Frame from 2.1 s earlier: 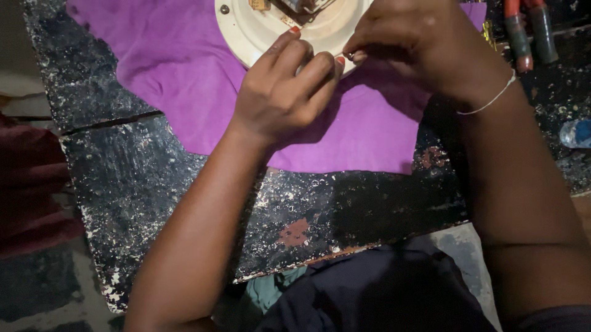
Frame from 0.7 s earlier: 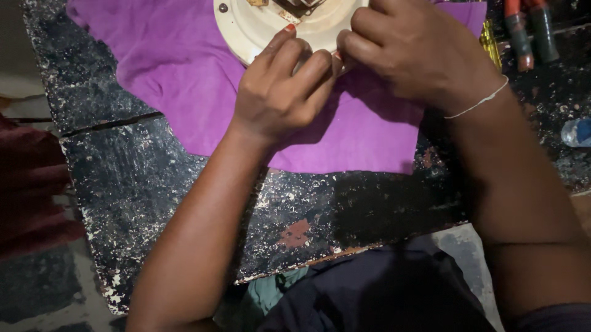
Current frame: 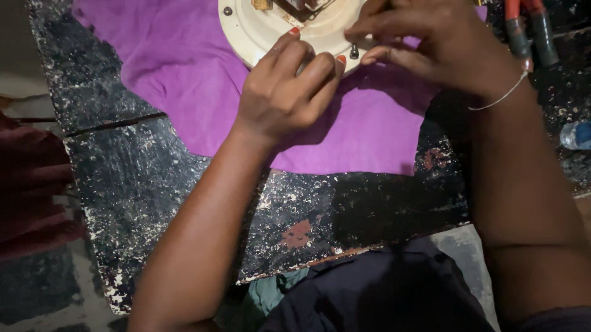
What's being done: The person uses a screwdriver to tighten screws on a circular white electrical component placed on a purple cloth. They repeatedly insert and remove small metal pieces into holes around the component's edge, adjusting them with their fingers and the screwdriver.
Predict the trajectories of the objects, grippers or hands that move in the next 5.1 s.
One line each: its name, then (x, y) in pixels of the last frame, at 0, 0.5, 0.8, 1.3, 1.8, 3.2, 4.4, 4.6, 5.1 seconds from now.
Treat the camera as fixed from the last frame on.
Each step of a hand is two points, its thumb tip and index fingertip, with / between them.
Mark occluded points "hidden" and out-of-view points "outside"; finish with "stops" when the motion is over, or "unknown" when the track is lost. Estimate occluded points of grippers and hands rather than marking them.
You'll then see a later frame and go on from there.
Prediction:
round white fan motor housing: (295, 18) (304, 17) (304, 19) (305, 7) (310, 6) (307, 23) (301, 24) (303, 20) (324, 9)
small dark metal screw: (354, 53) (374, 41) (361, 62) (362, 59) (365, 62) (353, 68) (354, 80) stops
left hand: (329, 78)/(329, 63) (333, 77)/(330, 67) (336, 90)/(333, 81) (348, 90)/(336, 80) (306, 43)/(277, 48) (294, 60)/outside (289, 55)/outside (290, 55)/outside (347, 56)/(339, 58)
right hand: (364, 64)/(355, 36) (383, 45)/(379, 33) (371, 63)/(368, 50) (373, 66)/(366, 51) (372, 61)/(369, 49) (361, 72)/(357, 61) (383, 58)/(377, 36) (429, 9)/(443, 5) outside

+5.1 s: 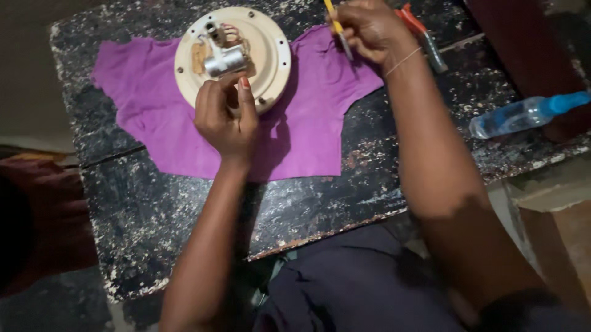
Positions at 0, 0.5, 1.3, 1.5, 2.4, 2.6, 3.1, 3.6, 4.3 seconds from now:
long yellow screwdriver with green handle: (332, 15) (305, 16) (296, 49) (295, 51) (293, 57) (278, 57) (273, 55) (287, 53) (282, 56)
small dark metal screw: (261, 101) (272, 89) (266, 89) (270, 91) (268, 86) (268, 86) (270, 88) (273, 89) hidden
left hand: (243, 82)/(240, 84) (277, 96)/(266, 85) (271, 95)/(263, 88) (272, 97)/(265, 89) (269, 91)/(262, 80) (236, 67)/(236, 56) (256, 77)/(245, 58) (270, 95)/(264, 88) (271, 92)/(268, 84)
right hand: (333, 12)/(330, 19) (290, 27)/outside (275, 70)/(274, 42) (275, 70)/(274, 40) (269, 75)/(278, 55) (268, 72)/(274, 52) (260, 73)/(267, 58) (269, 68)/(280, 47) (268, 75)/(276, 58)

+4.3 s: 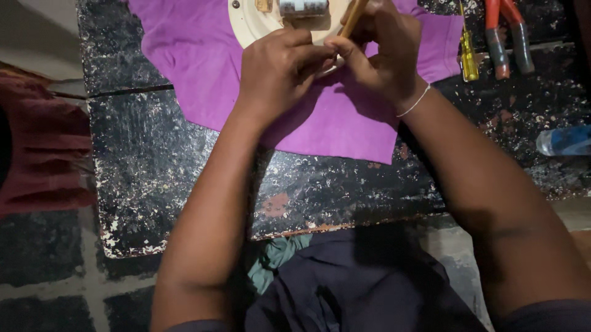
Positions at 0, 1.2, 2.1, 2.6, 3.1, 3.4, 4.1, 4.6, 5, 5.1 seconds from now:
long yellow screwdriver with green handle: (353, 18) (375, 9) (357, 13) (350, 15) (347, 17) (345, 6) (393, 10) (387, 4) outside outside
left hand: (328, 63)/(327, 52) (339, 57)/(328, 48) (336, 59)/(327, 50) (336, 66)/(327, 51) (333, 63)/(327, 50) (336, 59)/(329, 51) (337, 59)/(325, 49) (334, 58)/(325, 50) (340, 60)/(328, 47) (339, 60)/(328, 48)
right hand: (332, 40)/(349, 20) (353, 23)/(361, 14) (340, 28)/(341, 25) (341, 29)/(342, 30) (331, 34)/(342, 26) (340, 20)/(345, 17) (350, 35)/(362, 3) (348, 33)/(358, 10) (347, 17)/(365, 2) (347, 15)/(364, 2)

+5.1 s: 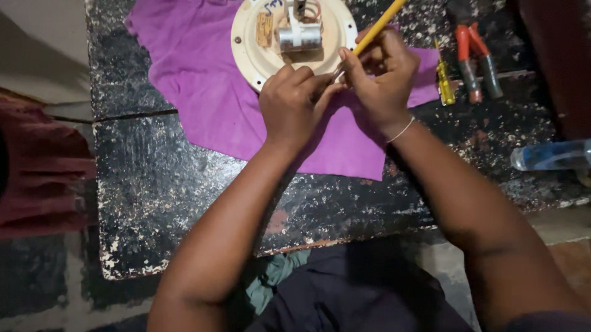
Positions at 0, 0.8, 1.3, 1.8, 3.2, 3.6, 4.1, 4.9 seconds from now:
long yellow screwdriver with green handle: (379, 27) (376, 31) (377, 36) (419, 31) (395, 48) (399, 37) (417, 50) (406, 50)
small dark metal screw: (333, 79) (334, 82) (328, 84) (323, 86) hidden hidden (319, 84) (322, 87)
left hand: (339, 89)/(329, 78) (335, 89)/(326, 80) (332, 91)/(325, 76) (337, 99)/(323, 79) (323, 98)/(327, 84) (321, 94)/(326, 81) (328, 97)/(310, 80) (323, 96)/(315, 85)
right hand: (345, 52)/(359, 43) (342, 65)/(345, 60) (338, 62)/(351, 64) (354, 54)/(366, 54) (337, 69)/(361, 60) (363, 52)/(371, 27) (366, 64)/(377, 27) (367, 66)/(400, 15)

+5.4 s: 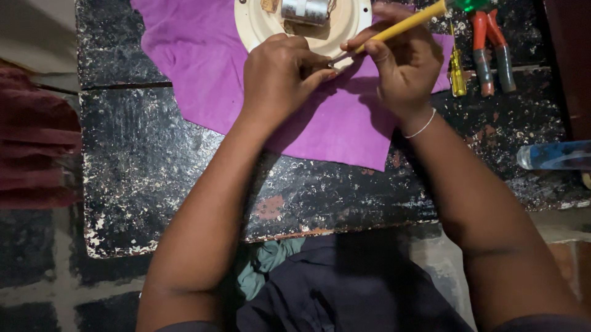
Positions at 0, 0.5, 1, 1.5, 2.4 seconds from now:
long yellow screwdriver with green handle: (411, 22) (378, 25) (371, 15) hidden hidden
left hand: (332, 76)/(325, 60) (344, 55)/(339, 34) (349, 17)/outside outside outside/(383, 12)
right hand: (370, 43)/(379, 11) (363, 35)/(366, 31) (349, 32)/(362, 24) (355, 46)/(354, 37) (353, 48)/(353, 37)

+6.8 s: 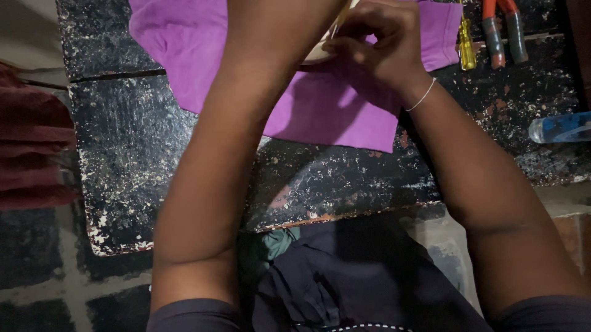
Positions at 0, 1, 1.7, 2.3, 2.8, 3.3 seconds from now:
long yellow screwdriver with green handle: (340, 18) (332, 12) (339, 12) outside hidden hidden
right hand: (332, 42)/(337, 32) (333, 34)/(335, 32) (338, 38)/(339, 30) (374, 1)/outside outside (404, 12)/(403, 12)

